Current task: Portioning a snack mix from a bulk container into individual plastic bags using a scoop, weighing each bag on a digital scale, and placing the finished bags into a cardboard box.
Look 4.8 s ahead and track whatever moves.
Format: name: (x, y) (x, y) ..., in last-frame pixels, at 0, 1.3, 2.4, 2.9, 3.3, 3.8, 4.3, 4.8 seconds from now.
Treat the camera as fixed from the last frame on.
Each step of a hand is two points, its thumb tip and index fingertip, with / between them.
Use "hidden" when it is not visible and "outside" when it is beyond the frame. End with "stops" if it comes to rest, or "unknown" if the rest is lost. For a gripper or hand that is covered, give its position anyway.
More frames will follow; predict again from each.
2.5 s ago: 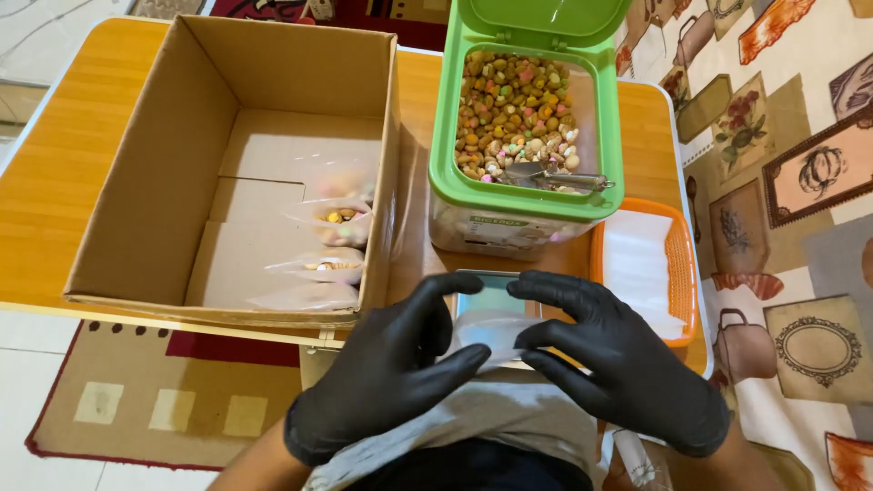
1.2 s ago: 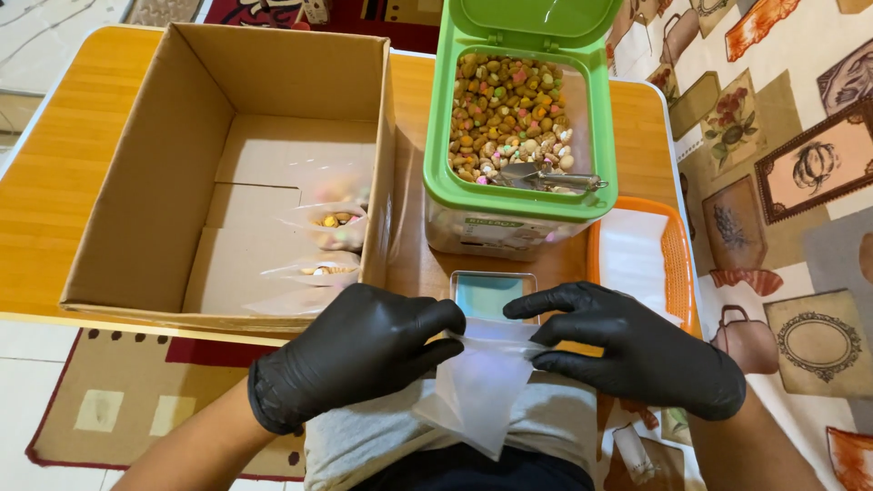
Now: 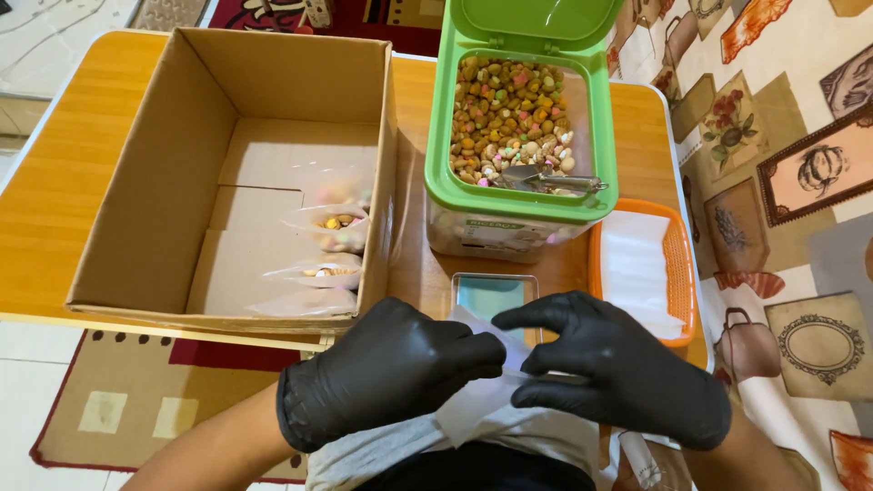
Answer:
translucent plastic bag: (483, 378) (484, 353) (488, 346) (498, 322) (482, 283) (485, 294) (485, 301) (469, 303)
left hand: (478, 360)/(488, 364) (487, 360)/(482, 343) (484, 379)/(482, 360) (475, 344)/(484, 308) (465, 324)/(434, 298) (448, 307)/(442, 293) (450, 321)/(446, 309) (451, 330)/(455, 323)
right hand: (517, 402)/(528, 381) (516, 359)/(525, 350) (513, 377)/(516, 367) (527, 338)/(528, 330) (542, 319)/(524, 310) (533, 326)/(515, 317) (504, 348)/(539, 299) (493, 324)/(508, 303)

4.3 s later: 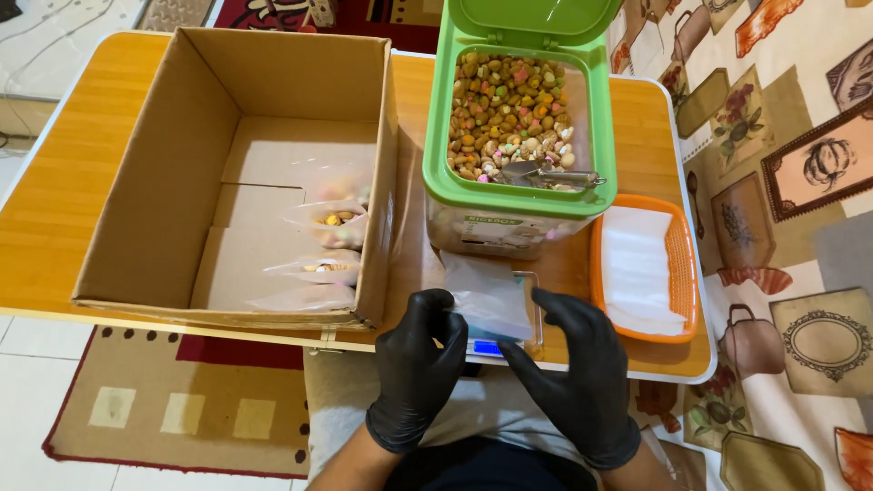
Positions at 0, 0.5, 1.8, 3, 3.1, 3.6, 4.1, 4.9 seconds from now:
left hand: (451, 316)/(447, 304) (451, 325)/(455, 318) (446, 319)/(447, 306) (471, 312)/(465, 321) (466, 309)/(463, 313) (452, 301)/(458, 295) (473, 308)/(471, 311) (469, 320)/(462, 320)
right hand: (504, 343)/(539, 295) (493, 319)/(508, 298) (532, 318)/(534, 315) (527, 305)/(524, 306) (501, 321)/(529, 286) (539, 334)/(508, 320) (534, 348)/(513, 330) (549, 352)/(519, 341)

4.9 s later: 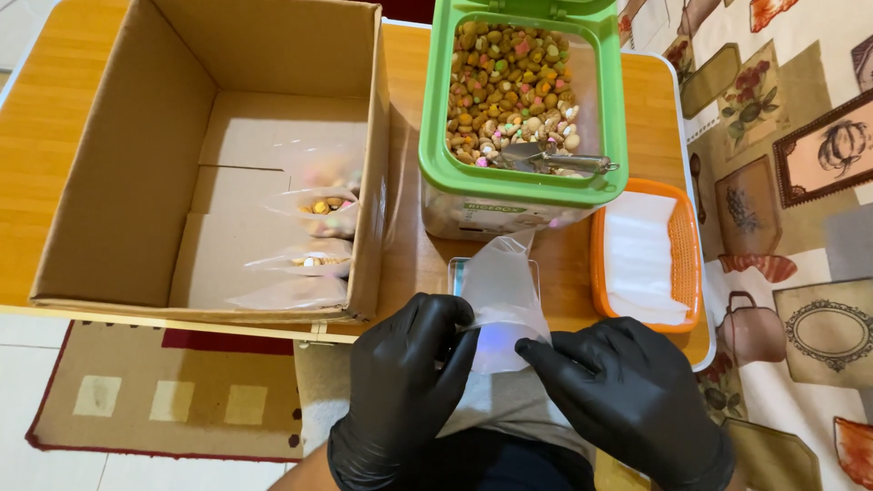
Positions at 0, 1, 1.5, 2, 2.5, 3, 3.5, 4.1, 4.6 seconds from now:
translucent plastic bag: (502, 303) (477, 292) (537, 354) (523, 289) (486, 263) (477, 250) (481, 255) (488, 247) (488, 245)
metal scoop: (536, 158) (536, 158) (536, 158) (536, 158) (528, 159) (518, 73) (515, 49) (499, 113) (523, 122)
left hand: (470, 323)/(462, 323) (447, 333)/(440, 315) (531, 443)/(527, 270) (529, 334)/(525, 251) (507, 302)/(481, 224) (495, 287)/(471, 212) (496, 288)/(474, 213) (494, 276)/(471, 209) (492, 276)/(475, 210)
right hand: (555, 356)/(522, 344) (534, 316)/(529, 318) (574, 299)/(575, 305) (542, 251)/(512, 202) (548, 176)/(574, 156) (564, 90)/(547, 92) (551, 60)/(545, 63) (531, 103)/(521, 81) (560, 125)/(550, 131)

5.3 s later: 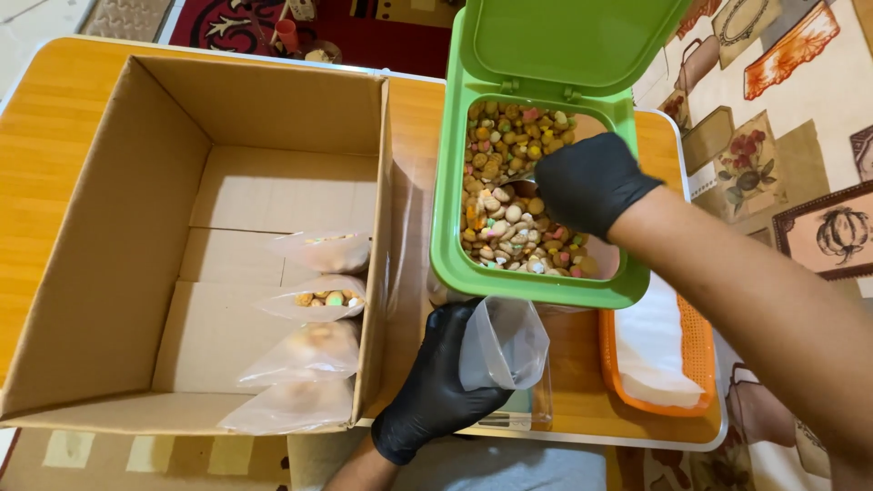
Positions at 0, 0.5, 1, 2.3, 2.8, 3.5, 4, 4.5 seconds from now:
translucent plastic bag: (503, 346) (504, 344) (503, 345) (504, 343) (509, 356) (512, 332) (506, 328) (502, 331)
metal scoop: (521, 188) (510, 192) (521, 197) (494, 239) (505, 211) (565, 196) (564, 266) (536, 288)
left hand: (509, 381)/(488, 304) (510, 379)/(489, 302) (507, 376)/(488, 302) (509, 379)/(488, 302) (515, 397)/(493, 308) (524, 368)/(474, 283) (524, 354)/(483, 281) (524, 353)/(480, 287)
right hand: (568, 189)/(570, 206) (545, 172)/(536, 172) (552, 168)/(552, 180) (496, 223)/(527, 239) (511, 174)/(512, 179) (579, 142)/(578, 156) (590, 215)/(595, 228) (613, 240)/(600, 265)

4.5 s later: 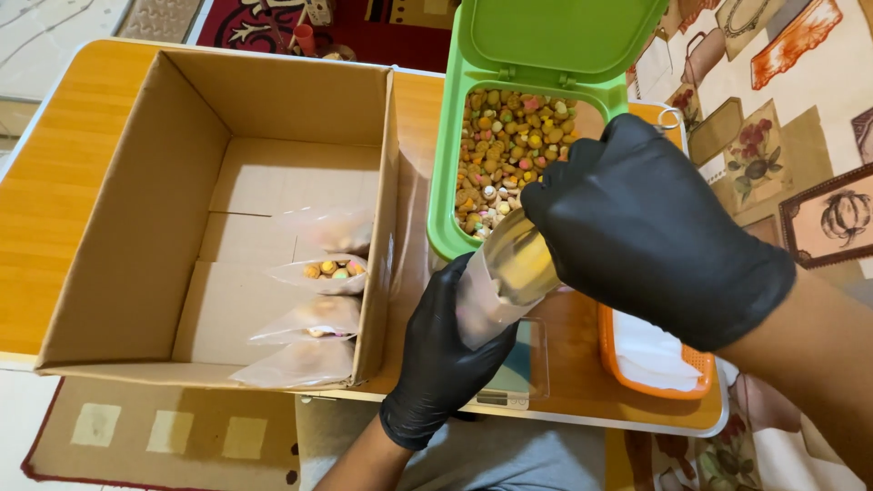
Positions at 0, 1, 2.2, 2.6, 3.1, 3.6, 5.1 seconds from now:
translucent plastic bag: (491, 297) (461, 349) (450, 327) (458, 308) (460, 324) (444, 316) (441, 293)
metal scoop: (522, 256) (479, 319) (520, 337) (481, 373) (500, 382) (571, 154) (506, 187)
left hand: (512, 319)/(470, 256) (499, 342)/(467, 295) (422, 323)/(443, 286) (407, 326)/(444, 314) (424, 322)/(476, 328) (404, 316)/(443, 323) (398, 300)/(446, 287)
right hand: (592, 207)/(580, 231) (508, 334)/(473, 248) (515, 367)/(493, 288) (521, 367)/(472, 315) (549, 350)/(482, 309) (608, 193)/(611, 102) (529, 179)/(545, 183)

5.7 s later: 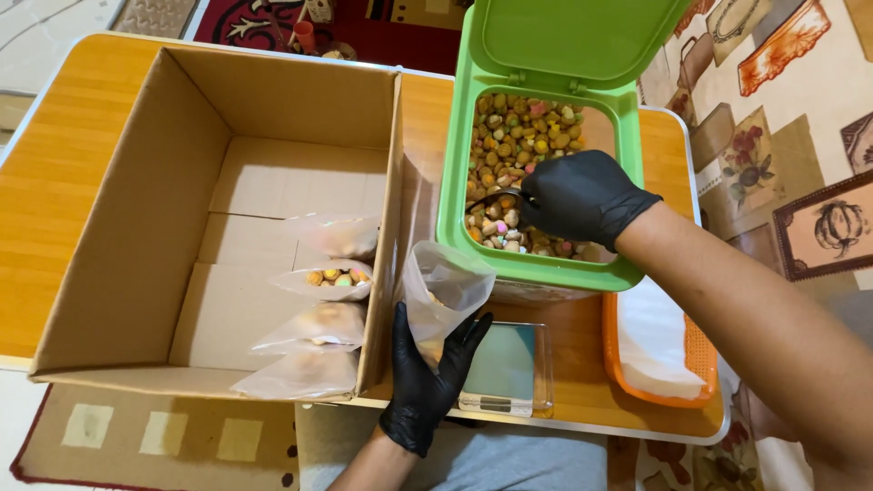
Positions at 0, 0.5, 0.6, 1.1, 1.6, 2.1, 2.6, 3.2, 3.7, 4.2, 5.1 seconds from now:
translucent plastic bag: (445, 297) (442, 296) (444, 296) (445, 296) (445, 306) (454, 321) (461, 326) (471, 298) (473, 285) (470, 286) (481, 286)
metal scoop: (499, 215) (499, 218) (500, 217) (494, 224) (498, 218) (509, 192) (516, 183) (549, 159) (566, 210) (542, 218) (541, 235)
left hand: (401, 305)/(444, 287) (399, 305)/(461, 302) (400, 308)/(472, 309) (400, 307)/(465, 302) (410, 310)/(460, 297) (474, 368)/(409, 321) (475, 373)/(406, 325) (471, 360)/(411, 318) (413, 312)/(430, 294) (415, 311)/(428, 286) (423, 314)/(446, 279)
right hand: (522, 196)/(548, 208) (528, 202)/(549, 210) (528, 201)/(550, 210) (517, 210)/(541, 222) (514, 201)/(532, 209) (544, 178)/(556, 183) (554, 162)/(561, 179) (595, 132)/(586, 147) (613, 174)/(625, 193) (579, 178)/(606, 196) (560, 205)/(615, 224)

